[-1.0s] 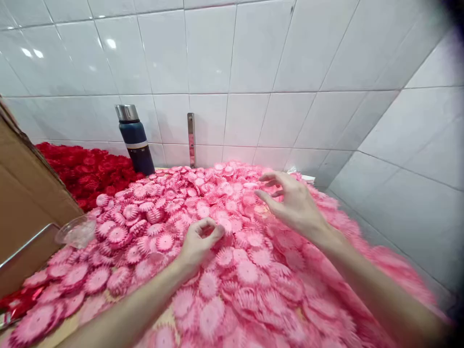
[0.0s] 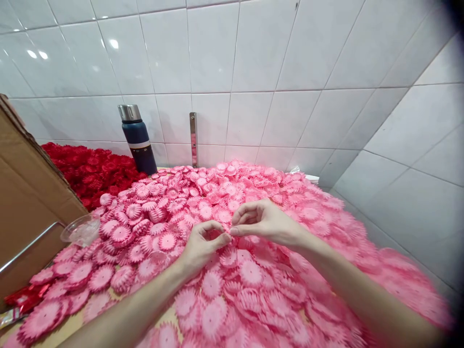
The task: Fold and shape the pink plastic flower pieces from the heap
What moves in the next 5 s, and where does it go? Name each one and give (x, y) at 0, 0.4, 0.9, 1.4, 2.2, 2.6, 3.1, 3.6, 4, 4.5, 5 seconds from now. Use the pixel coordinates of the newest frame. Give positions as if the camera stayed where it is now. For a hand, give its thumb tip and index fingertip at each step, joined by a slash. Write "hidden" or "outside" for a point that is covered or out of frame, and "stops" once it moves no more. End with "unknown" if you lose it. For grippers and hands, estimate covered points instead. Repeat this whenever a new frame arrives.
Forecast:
pink plastic flower piece: (228, 232) (228, 233) (229, 234) (230, 230) (230, 230) (230, 230) (230, 229) (230, 224) (231, 223) (230, 227) (232, 227)
right hand: (233, 235)/(233, 228) (232, 235)/(232, 227) (233, 238)/(233, 228) (233, 231)/(233, 225) (232, 233)/(232, 226) (233, 230)/(234, 226) (232, 228)/(233, 224) (233, 222)/(235, 219) (245, 201)/(248, 201) (233, 225)/(233, 217) (256, 190)/(258, 183)

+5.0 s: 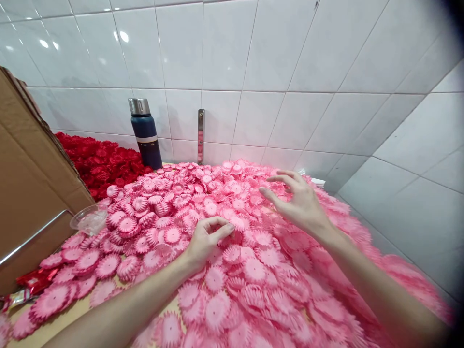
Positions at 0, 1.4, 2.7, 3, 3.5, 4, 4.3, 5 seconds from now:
right hand: (263, 189)/(266, 183) (254, 204)/(252, 203) (243, 238)/(241, 228) stops

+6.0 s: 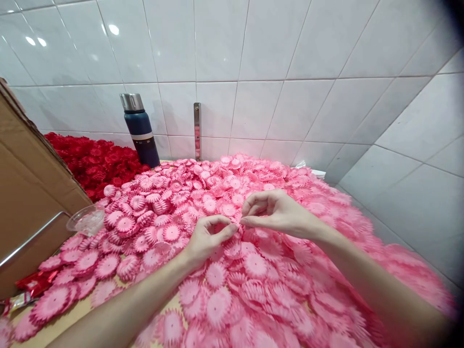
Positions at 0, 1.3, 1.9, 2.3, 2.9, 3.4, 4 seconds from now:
right hand: (244, 226)/(244, 222) (246, 229)/(241, 222) (255, 215)/(250, 216) (252, 216)/(243, 219) (245, 219)/(247, 211) (246, 215)/(249, 216) (258, 196)/(253, 198)

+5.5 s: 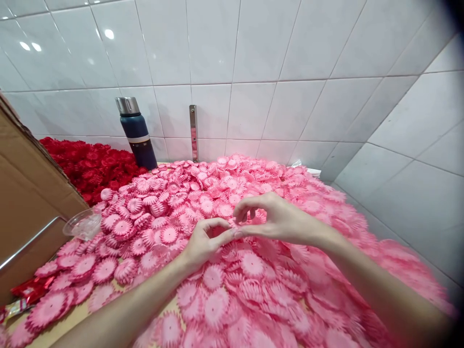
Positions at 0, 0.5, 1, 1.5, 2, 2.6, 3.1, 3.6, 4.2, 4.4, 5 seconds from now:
left hand: (239, 232)/(237, 236) (240, 234)/(235, 238) (240, 231)/(238, 236) (241, 231)/(237, 236) (239, 229)/(236, 233) (239, 230)/(237, 235) (237, 230)/(236, 232) (239, 230)/(236, 232) (237, 228)/(236, 234) (236, 225)/(234, 232) (234, 224)/(232, 231)
right hand: (241, 231)/(239, 225) (273, 178)/(268, 177) (239, 233)/(238, 227) (248, 210)/(246, 211) (241, 231)/(240, 229) (241, 233)/(238, 228) (251, 213)/(246, 216) (240, 224)/(237, 224) (247, 215)/(244, 217) (246, 215)/(246, 215) (244, 216)/(241, 217)

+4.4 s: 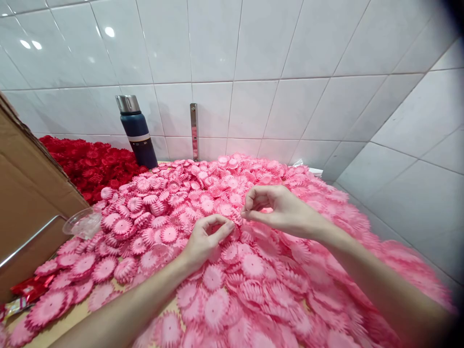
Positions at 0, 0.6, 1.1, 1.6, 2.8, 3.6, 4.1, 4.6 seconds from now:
pink plastic flower piece: (236, 220) (233, 220) (236, 219) (233, 218) (229, 220) stops
left hand: (236, 225)/(234, 232) (234, 224)/(233, 231) (233, 223)/(231, 230) (232, 228)/(230, 216) (230, 222)/(225, 219) (232, 222)/(226, 215) (231, 221)/(231, 224) (232, 223)/(231, 225)
right hand: (247, 215)/(247, 215) (244, 216)/(242, 217) (247, 209)/(246, 186) (241, 215)/(234, 207) (234, 228)/(234, 218) (233, 222)/(232, 217) (235, 221)/(234, 215) (232, 227)/(232, 218)

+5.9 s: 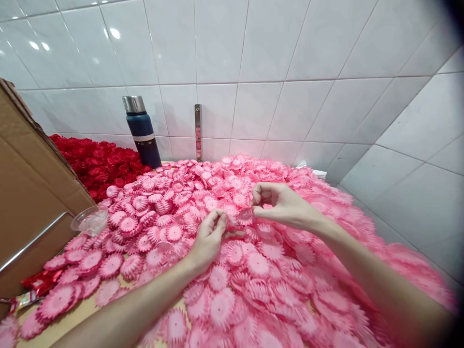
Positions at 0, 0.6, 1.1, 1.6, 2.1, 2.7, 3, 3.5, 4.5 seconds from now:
pink plastic flower piece: (230, 215) (239, 216) (237, 214) (234, 218) (234, 216) (234, 212) (233, 215) (233, 214) (236, 211)
left hand: (230, 215)/(228, 223) (235, 217)/(237, 212) (238, 221)/(235, 204) (237, 222)/(234, 209) (238, 222)/(230, 207) (236, 219)/(231, 207) (238, 220)/(234, 210) (238, 222)/(235, 208) (238, 222)/(239, 213)
right hand: (257, 209)/(261, 205) (248, 215)/(245, 210) (243, 212)/(243, 209) (243, 227)/(238, 215) (242, 222)/(240, 216) (242, 219)/(242, 213) (243, 226)/(240, 218) (241, 216)/(241, 211) (243, 213)/(243, 208)

